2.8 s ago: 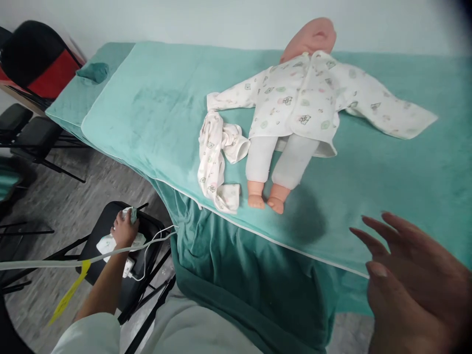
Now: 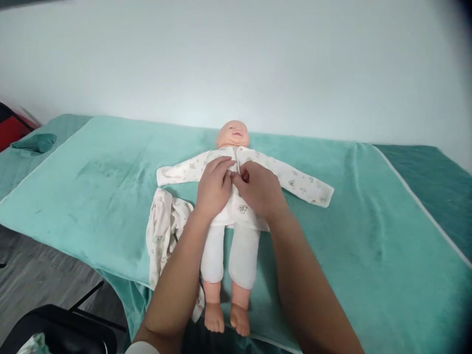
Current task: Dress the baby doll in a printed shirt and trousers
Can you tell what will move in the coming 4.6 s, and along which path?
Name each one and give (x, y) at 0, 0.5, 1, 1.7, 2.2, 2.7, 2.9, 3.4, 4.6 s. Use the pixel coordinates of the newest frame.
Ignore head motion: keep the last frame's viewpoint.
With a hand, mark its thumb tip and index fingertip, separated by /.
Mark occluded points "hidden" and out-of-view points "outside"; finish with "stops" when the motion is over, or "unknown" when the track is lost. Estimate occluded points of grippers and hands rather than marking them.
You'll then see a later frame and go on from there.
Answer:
baby doll: (232, 206) (232, 206) (232, 206) (232, 206) (232, 206) (227, 197) (230, 193) (231, 197) (240, 196)
printed baby shirt: (236, 187) (239, 199) (273, 191) (286, 229) (280, 198) (275, 175) (274, 173) (198, 190) (201, 189)
printed baby trousers: (164, 231) (164, 231) (164, 231) (184, 235) (471, 244) (349, 233) stops
left hand: (227, 170)/(238, 163) (239, 186)/(239, 186) (186, 172)/(185, 173) (159, 238)/(154, 224) (191, 201)/(192, 192) (199, 159)/(198, 158) (186, 158)/(188, 166) (187, 158)/(189, 167) (187, 170)/(189, 155)
right hand: (235, 174)/(244, 180) (250, 175)/(252, 161) (302, 185)/(295, 176) (179, 320)/(200, 225) (468, 265)/outside (220, 163)/(216, 154) (209, 162)/(208, 155) (200, 171)/(201, 169) (208, 162)/(201, 156)

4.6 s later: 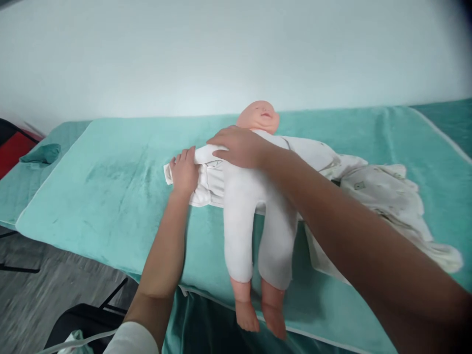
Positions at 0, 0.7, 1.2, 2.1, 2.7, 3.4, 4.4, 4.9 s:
baby doll: (254, 185) (252, 181) (240, 163) (240, 175) (245, 184) stops
printed baby shirt: (210, 182) (301, 189) (301, 187) (288, 181) (283, 185) stops
left hand: (193, 163)/(194, 147) (206, 158)/(210, 139) (296, 152)/(292, 146) (267, 136)/(274, 129) (270, 149)/(268, 142) (207, 187)/(212, 180) stops
right hand: (216, 152)/(208, 147) (304, 159)/(291, 141) (319, 155)/(308, 137) (328, 156)/(314, 148) (344, 155)/(344, 139) (286, 169)/(281, 155) stops

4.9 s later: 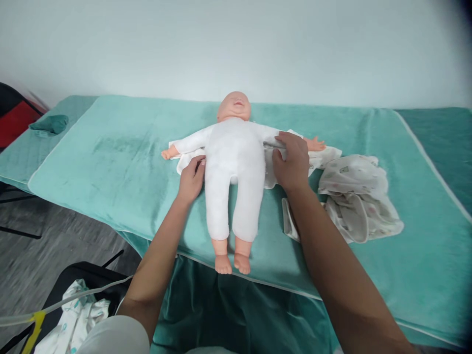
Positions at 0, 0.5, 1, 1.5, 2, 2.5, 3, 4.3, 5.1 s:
baby doll: (235, 161) (235, 161) (235, 161) (233, 167) (247, 164) (253, 166) (260, 170) (240, 161) (235, 165)
printed baby shirt: (270, 167) (270, 167) (270, 167) (190, 162) (214, 161) (208, 162) (217, 159) (199, 145) (217, 148)
left hand: (204, 161)/(208, 158) (204, 161)/(208, 158) (204, 161)/(208, 158) (208, 167)/(212, 161) (199, 138)/(195, 136) (177, 135)/(182, 143) (208, 138)/(210, 146) (234, 119)/(229, 126) (198, 162)/(206, 152)
right hand: (277, 153)/(273, 138) (277, 153)/(273, 138) (278, 149)/(275, 134) (194, 153)/(193, 145) (210, 131)/(211, 123) (209, 139)/(215, 137) (213, 138)/(221, 136) (264, 151)/(272, 129) (262, 147)/(265, 149)

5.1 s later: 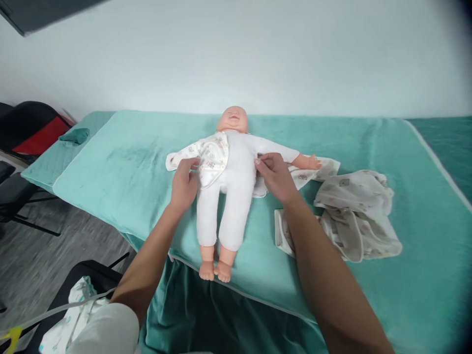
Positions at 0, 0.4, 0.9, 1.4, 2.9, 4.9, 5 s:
printed baby shirt: (212, 159) (211, 160) (216, 169) (212, 174) (261, 176) (253, 150) (253, 149)
left hand: (193, 172)/(201, 163) (196, 184)/(197, 183) (218, 152)/(218, 144) (231, 119)/(238, 117) (258, 143)/(269, 142) (269, 126)/(287, 115) unknown
right hand: (254, 160)/(260, 160) (250, 166)/(252, 162) (248, 166)/(252, 163) (248, 165)/(251, 164) (297, 159)/(308, 159) (238, 182)/(248, 158) (237, 180)/(244, 164)

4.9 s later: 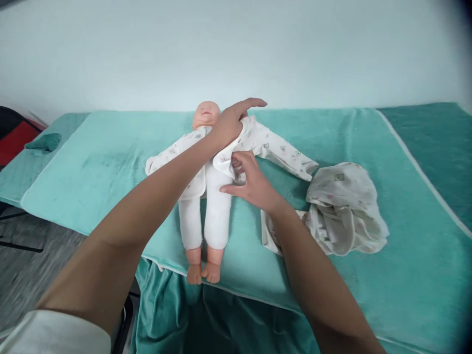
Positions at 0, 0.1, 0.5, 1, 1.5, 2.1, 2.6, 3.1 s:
baby doll: (209, 177) (209, 177) (208, 177) (208, 177) (208, 177) (208, 177) (209, 168) (208, 163)
printed baby shirt: (235, 149) (234, 148) (226, 154) (216, 166) (213, 163) (214, 161) (211, 156) (210, 151)
right hand: (220, 185)/(229, 159) (219, 183)/(225, 165) (223, 185)/(228, 189) (243, 190)/(234, 191) (253, 168)/(257, 167) (249, 174)/(257, 160) (233, 174)/(232, 160) (273, 196)/(281, 186)

